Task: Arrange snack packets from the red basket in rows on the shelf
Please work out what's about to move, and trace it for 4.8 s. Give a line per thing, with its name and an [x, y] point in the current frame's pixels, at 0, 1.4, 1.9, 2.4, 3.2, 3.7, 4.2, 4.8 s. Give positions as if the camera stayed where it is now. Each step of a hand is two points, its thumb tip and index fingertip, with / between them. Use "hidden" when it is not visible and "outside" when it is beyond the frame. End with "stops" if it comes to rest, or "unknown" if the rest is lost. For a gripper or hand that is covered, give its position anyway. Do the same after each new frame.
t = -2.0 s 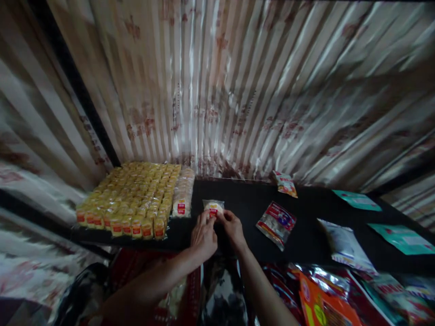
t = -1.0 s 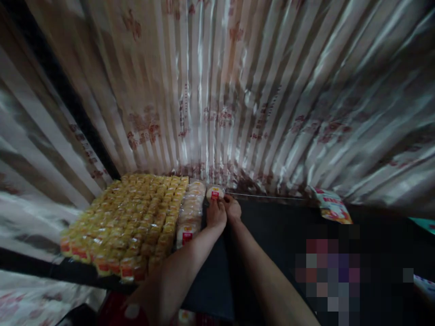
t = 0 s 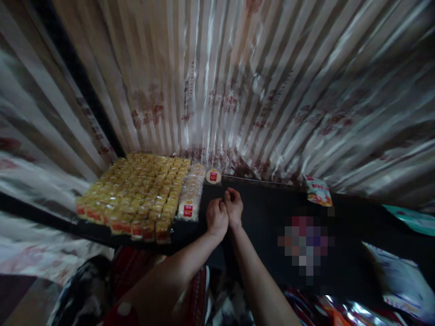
round white snack packet with red label: hidden hidden hidden [159, 282] [204, 243] [219, 202] [214, 182] [213, 178]

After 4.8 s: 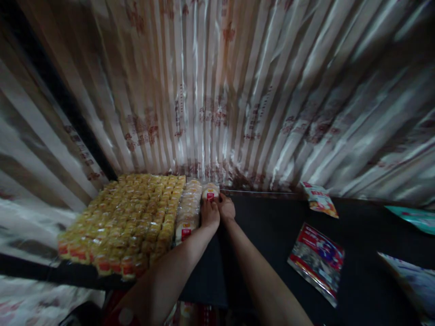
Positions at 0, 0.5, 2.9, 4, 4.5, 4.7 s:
round white snack packet with red label: hidden hidden hidden [217, 260] [217, 210] [214, 205]
left hand: [213, 203]/[213, 199] [218, 213]/[221, 208] unknown
right hand: [216, 198]/[218, 194] [220, 207]/[223, 202] unknown

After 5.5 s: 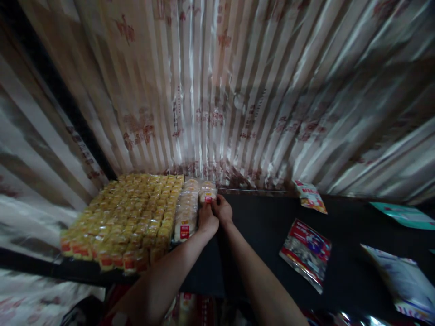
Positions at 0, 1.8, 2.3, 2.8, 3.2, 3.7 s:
round white snack packet with red label: hidden hidden hidden outside outside [210, 287]
right hand: [213, 200]/[214, 196] [148, 312]/[144, 309] unknown

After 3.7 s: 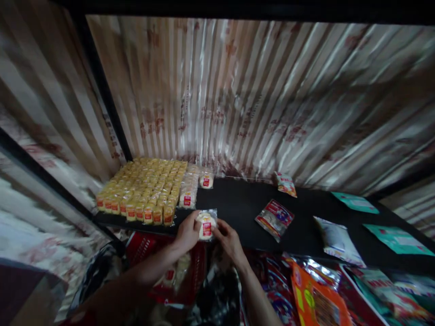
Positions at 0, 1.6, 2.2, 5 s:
round white snack packet with red label: [207, 225] [206, 184] stops
left hand: [197, 223]/[200, 212] [209, 194]/[209, 189] [208, 207]/[210, 203] [168, 249]/[168, 253]

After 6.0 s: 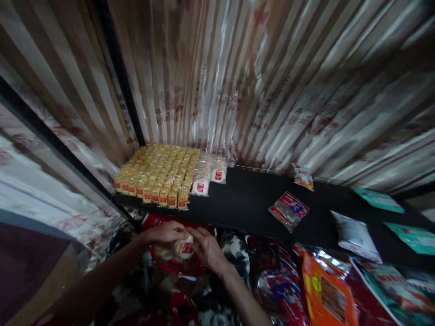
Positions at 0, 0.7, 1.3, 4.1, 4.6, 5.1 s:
round white snack packet with red label: [185, 246] [220, 208] [221, 180] stops
left hand: [186, 239]/[187, 239] [214, 203]/[215, 191] [225, 198]/[224, 185] unknown
right hand: [191, 245]/[184, 229] [226, 209]/[223, 209] [225, 182]/[225, 183] [193, 229]/[191, 229] unknown

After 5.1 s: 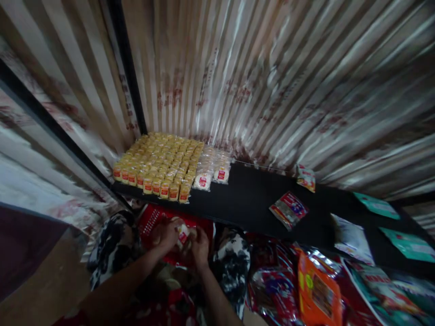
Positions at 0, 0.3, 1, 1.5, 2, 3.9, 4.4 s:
round white snack packet with red label: [183, 235] [190, 237] [215, 212] [209, 188] [223, 183] stops
left hand: [176, 232]/[184, 222] [186, 232]/[196, 223] [203, 225]/[211, 212] [208, 215]/[212, 199] [223, 202]/[226, 189] unknown

